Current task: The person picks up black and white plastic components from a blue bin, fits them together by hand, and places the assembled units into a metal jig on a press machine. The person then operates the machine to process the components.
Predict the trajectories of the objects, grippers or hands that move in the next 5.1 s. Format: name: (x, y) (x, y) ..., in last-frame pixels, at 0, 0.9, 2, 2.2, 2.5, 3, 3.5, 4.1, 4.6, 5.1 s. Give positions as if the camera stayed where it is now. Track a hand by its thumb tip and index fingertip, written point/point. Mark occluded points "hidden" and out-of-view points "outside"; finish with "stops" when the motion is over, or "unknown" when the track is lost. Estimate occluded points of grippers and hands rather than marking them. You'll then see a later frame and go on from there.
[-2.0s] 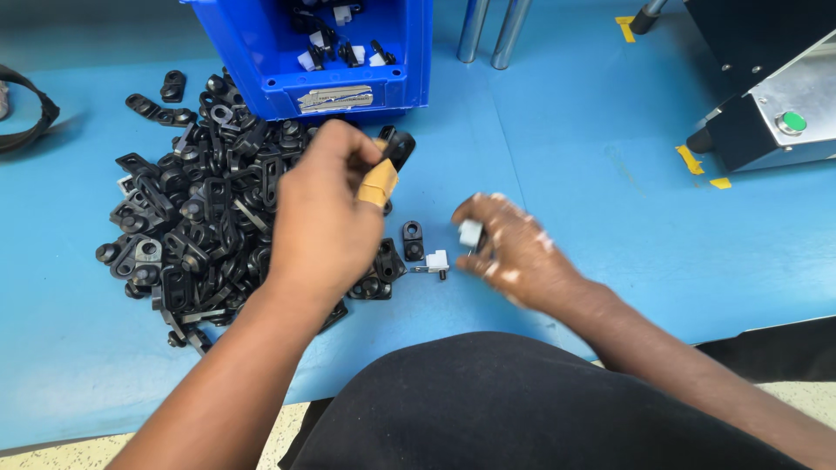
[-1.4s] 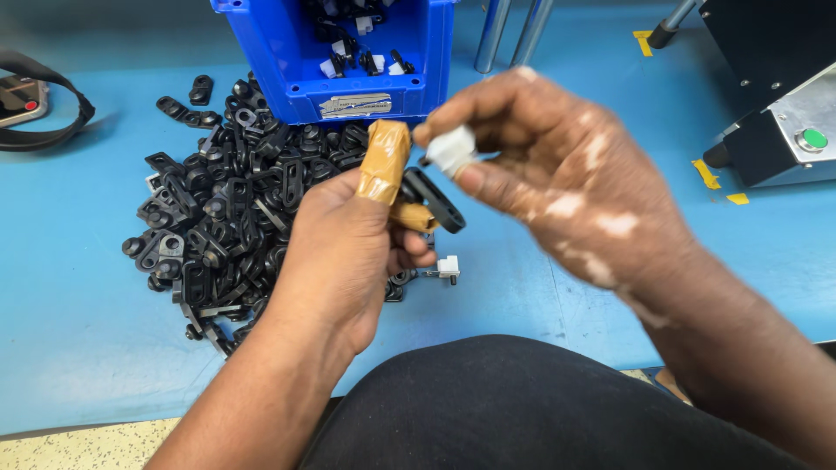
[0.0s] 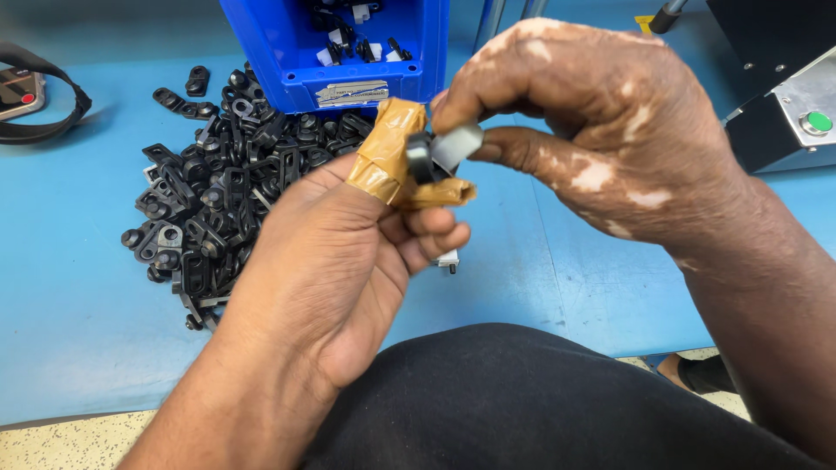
black plastic bracket: (423, 157) (467, 133) (430, 91) (422, 47) (479, 67) outside (519, 35) (499, 81) (392, 227) hidden
white connector with metal ring terminal: (456, 145) (509, 58) (497, 59) (509, 38) (531, 68) (644, 48) (519, 97) (491, 115) (410, 232) hidden
left hand: (394, 149)/(430, 155) (465, 97)/(454, 17) (424, 55)/outside (354, 108)/(376, 30) (442, 57)/(438, 12) (565, 39)/outside (494, 51)/outside (438, 100)/(446, 23) (311, 136)/(369, 147) (244, 261)/(300, 267)
right hand: (464, 155)/(457, 120) (487, 110)/(535, 44) (435, 91)/(463, 57) (460, 78)/(480, 44) (493, 84)/(524, 51) (594, 46)/(646, 8) (458, 148)/(561, 55) (435, 184)/(563, 42) (368, 289)/(353, 161) (429, 227)/(443, 178)

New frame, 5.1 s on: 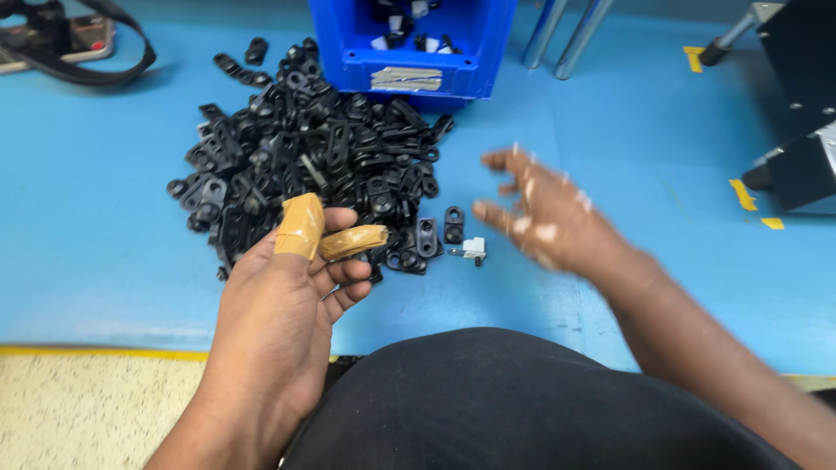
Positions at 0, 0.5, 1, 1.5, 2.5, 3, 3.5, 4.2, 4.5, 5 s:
black plastic bracket: (453, 225) (459, 231) (246, 273) (109, 287) (16, 382) outside hidden outside outside outside
white connector with metal ring terminal: (473, 248) (479, 233) (257, 286) (33, 216) outside outside hidden outside outside outside
left hand: (308, 203)/(352, 222) (272, 308)/(312, 306) (144, 308)/(155, 226) outside/(62, 263) outside outside unknown
right hand: (470, 209)/(489, 165) (458, 250)/(459, 231) (186, 277)/(199, 242) outside outside outside unknown

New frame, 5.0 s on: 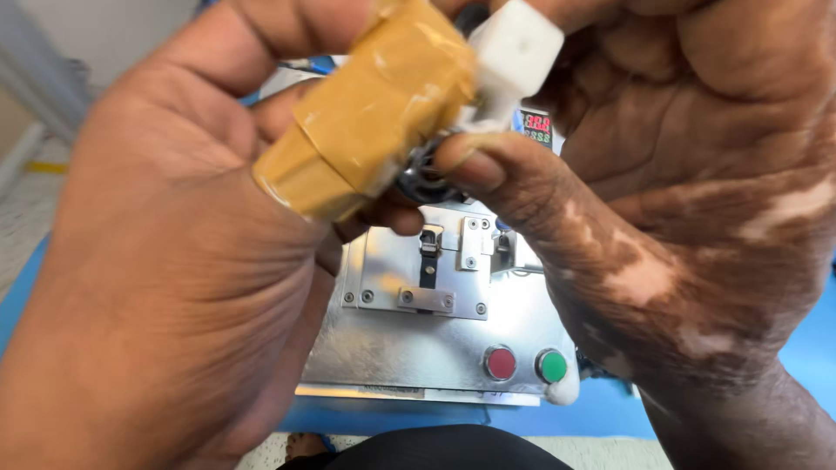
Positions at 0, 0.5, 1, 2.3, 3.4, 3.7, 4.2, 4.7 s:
black plastic bracket: (438, 163) outside hidden hidden (828, 209) outside (649, 263) (474, 312)
white connector with metal ring terminal: (509, 59) outside outside outside outside outside (697, 271) (499, 331)
left hand: (414, 118)/(382, 27) outside outside outside (769, 231)/outside (797, 277)/outside (578, 247)/(618, 205) (420, 302)/(463, 277)
right hand: (535, 126)/(556, 21) (382, 96)/(416, 77) outside outside outside outside (681, 354)/(711, 223) (462, 426)/(518, 262)

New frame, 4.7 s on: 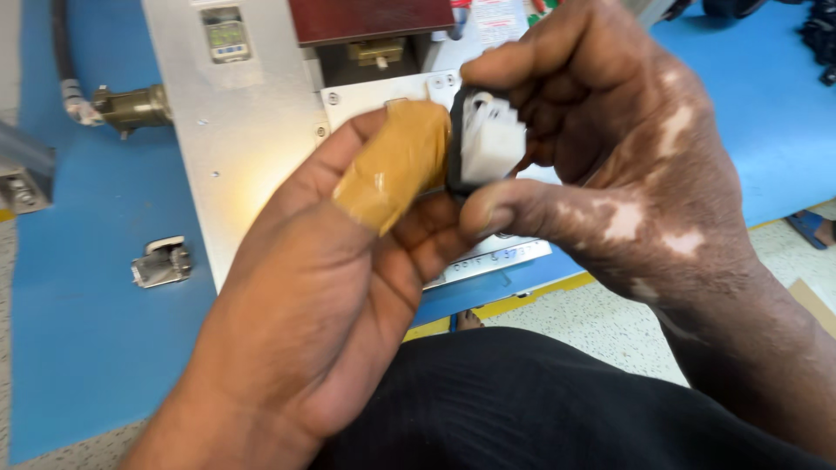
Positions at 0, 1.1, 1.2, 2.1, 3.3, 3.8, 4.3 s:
black plastic bracket: (462, 141) (489, 135) (473, 147) (413, 138) hidden (402, 138) (407, 126)
white connector with metal ring terminal: (492, 141) (456, 116) (436, 122) hidden hidden hidden hidden
left hand: (408, 148)/(440, 126) (416, 192)/(435, 141) (407, 188)/(439, 153) (242, 238)/(262, 223) unknown
right hand: (486, 218)/(490, 83) (483, 166)/(535, 61) (463, 169)/(478, 74) (401, 119)/(383, 90) (396, 115)/(389, 116) (397, 127)/(393, 84) (547, 208)/(565, 184)

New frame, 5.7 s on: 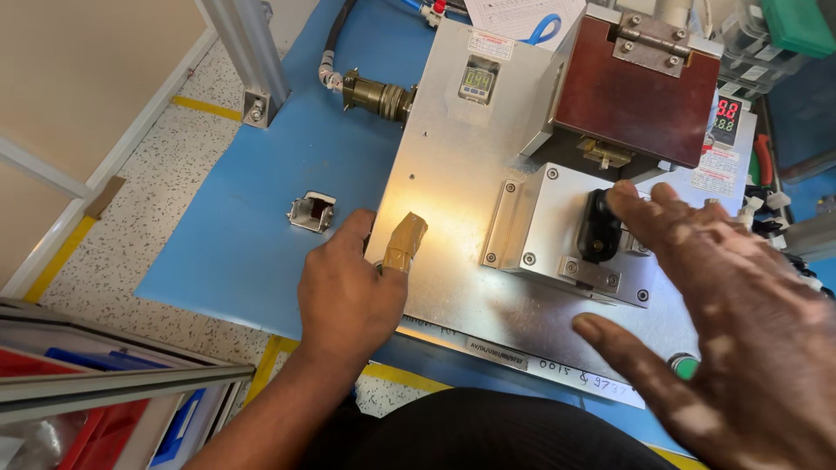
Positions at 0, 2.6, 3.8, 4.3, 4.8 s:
black plastic bracket: (600, 226) (600, 226) (600, 226) (600, 226) (627, 224)
left hand: (397, 258)/(381, 236) (341, 240)/(350, 228) (348, 261)/(358, 208) (554, 220)/(611, 151) (615, 222)/(667, 172)
right hand: (590, 332)/(636, 208) (707, 368)/(686, 371) (689, 367)/(675, 361) (646, 418)/(625, 370) (644, 399)/(623, 358)

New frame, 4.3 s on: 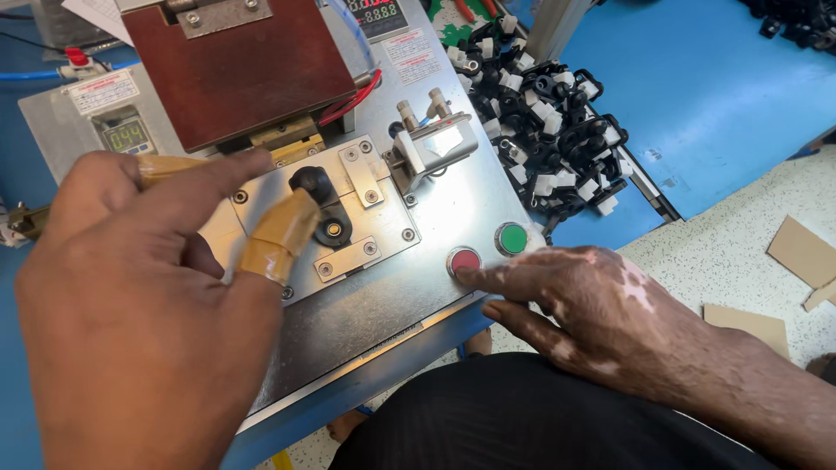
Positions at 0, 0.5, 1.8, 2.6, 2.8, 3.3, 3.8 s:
black plastic bracket: (321, 206) (328, 206) (487, 190) (580, 47) (663, 12) hidden hidden
white connector with metal ring terminal: hidden hidden (527, 164) (641, 33) hidden hidden hidden
left hand: (262, 256)/(249, 152) (305, 221)/(301, 142) (429, 218)/(460, 98) (428, 189)/(356, 53) (486, 196)/(417, 71) (755, 195)/(689, 92) (695, 463)/(707, 369)
right hand: (503, 314)/(470, 283) (478, 317)/(455, 284) (531, 195)/(560, 119) (613, 70)/outside (614, 56)/outside (595, 103)/(624, 34) (680, 325)/(690, 276)

